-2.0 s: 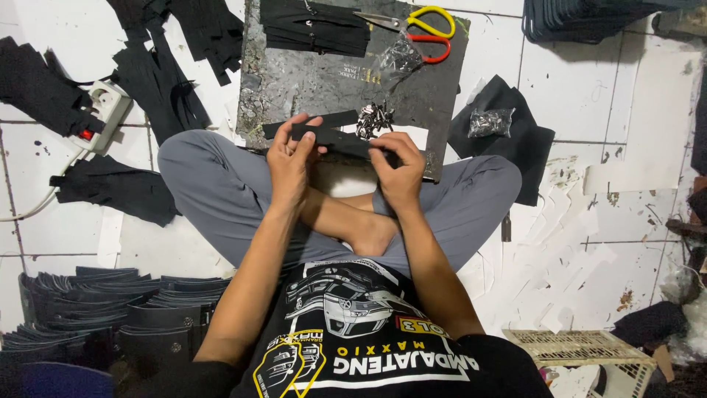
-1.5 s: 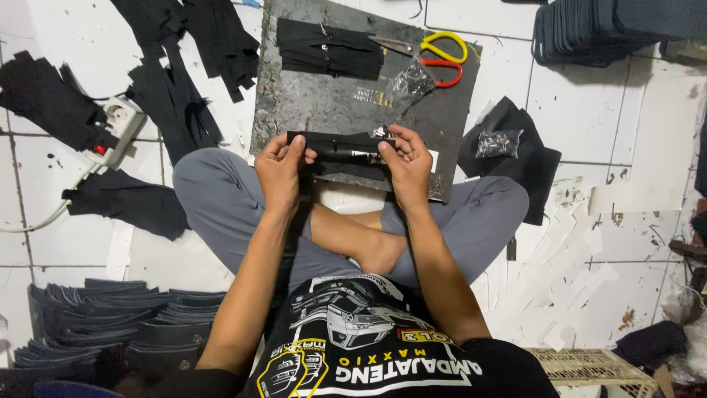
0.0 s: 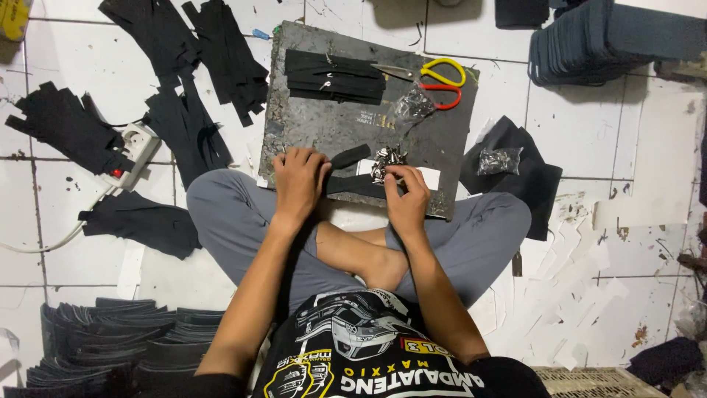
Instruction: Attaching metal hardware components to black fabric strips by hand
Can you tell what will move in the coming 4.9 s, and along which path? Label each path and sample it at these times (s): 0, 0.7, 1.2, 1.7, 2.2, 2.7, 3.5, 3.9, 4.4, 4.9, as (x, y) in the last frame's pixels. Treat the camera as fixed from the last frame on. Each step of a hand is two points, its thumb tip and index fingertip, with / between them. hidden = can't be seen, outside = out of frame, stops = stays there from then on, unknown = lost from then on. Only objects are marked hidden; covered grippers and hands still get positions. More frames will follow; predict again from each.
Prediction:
black zipper strip: (358, 186) (372, 189) (365, 191) (360, 185) (368, 197) (363, 196) (355, 188) stops
left hand: (332, 163)/(326, 162) (339, 175)/(343, 173) (345, 172)/(350, 174) (358, 184)/(355, 180) (369, 190)/(369, 190) (357, 185)/(361, 186) (354, 190)/(353, 189) (354, 190)/(355, 188) stops
right hand: (388, 176)/(386, 171) (382, 195)/(387, 188) (376, 205)/(379, 200) (371, 200)/(370, 189) (374, 195)/(375, 188) (376, 195)/(377, 188) (385, 181)/(386, 172) (383, 176)/(383, 171) (395, 182)/(390, 173) (397, 183)/(391, 179)

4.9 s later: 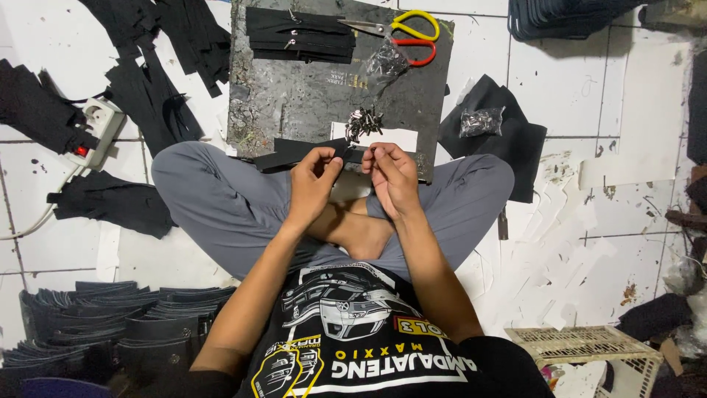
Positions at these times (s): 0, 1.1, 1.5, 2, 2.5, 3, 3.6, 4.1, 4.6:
black zipper strip: (339, 156) (342, 155) (343, 155) (343, 156) (343, 163) (342, 164) (342, 164) (345, 163) (350, 169)
small metal zipper slider: (370, 148) (369, 150) (368, 151) (368, 150) (360, 156) stops
right hand: (379, 150)/(372, 145) (377, 151)/(372, 142) (373, 155)/(371, 144) (374, 151)/(371, 143) (364, 155)/(362, 149) (359, 160)/(358, 155) stops

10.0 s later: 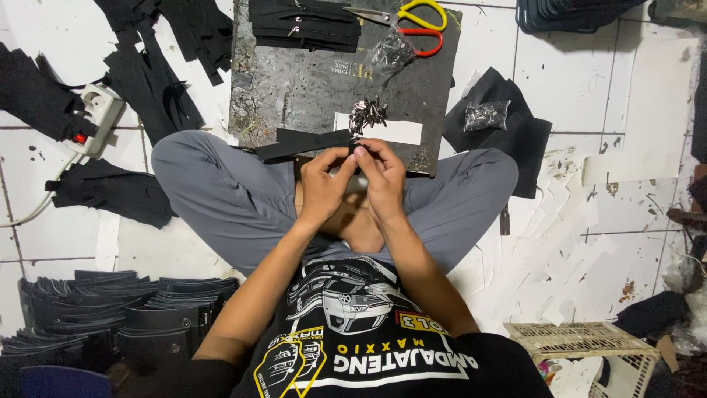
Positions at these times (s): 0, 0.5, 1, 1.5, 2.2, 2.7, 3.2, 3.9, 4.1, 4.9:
left hand: (353, 159)/(357, 157) (354, 158)/(358, 156) (352, 159)/(356, 158) (353, 159)/(356, 160) (350, 160)/(354, 160) (331, 136)/(333, 136) (325, 136)/(324, 134) (359, 165)/(359, 155) (356, 165)/(356, 166) (345, 152)/(348, 154)
right hand: (356, 151)/(356, 146) (355, 152)/(354, 146) (354, 153)/(356, 149) (354, 153)/(356, 149) (354, 152)/(353, 152) (345, 163)/(347, 163) (353, 168)/(349, 155) (358, 152)/(356, 152) (367, 144)/(363, 142) (357, 158)/(358, 151)

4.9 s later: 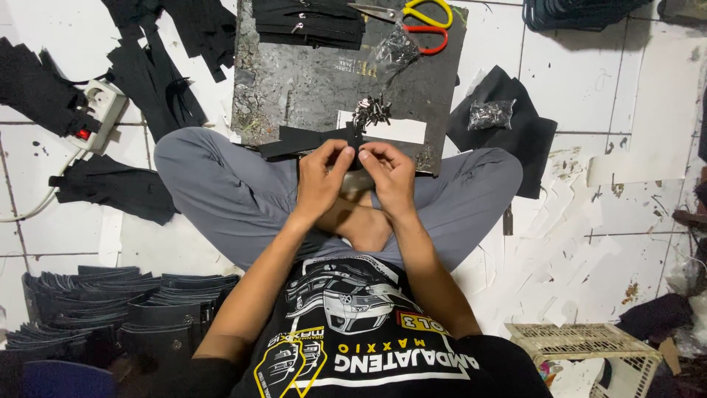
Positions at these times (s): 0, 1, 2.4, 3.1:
small metal zipper slider: hidden (378, 142) (372, 147) (363, 156)
right hand: (361, 156)/(362, 150) (380, 147)/(383, 129) (379, 151)/(376, 144) (368, 157)/(369, 149)

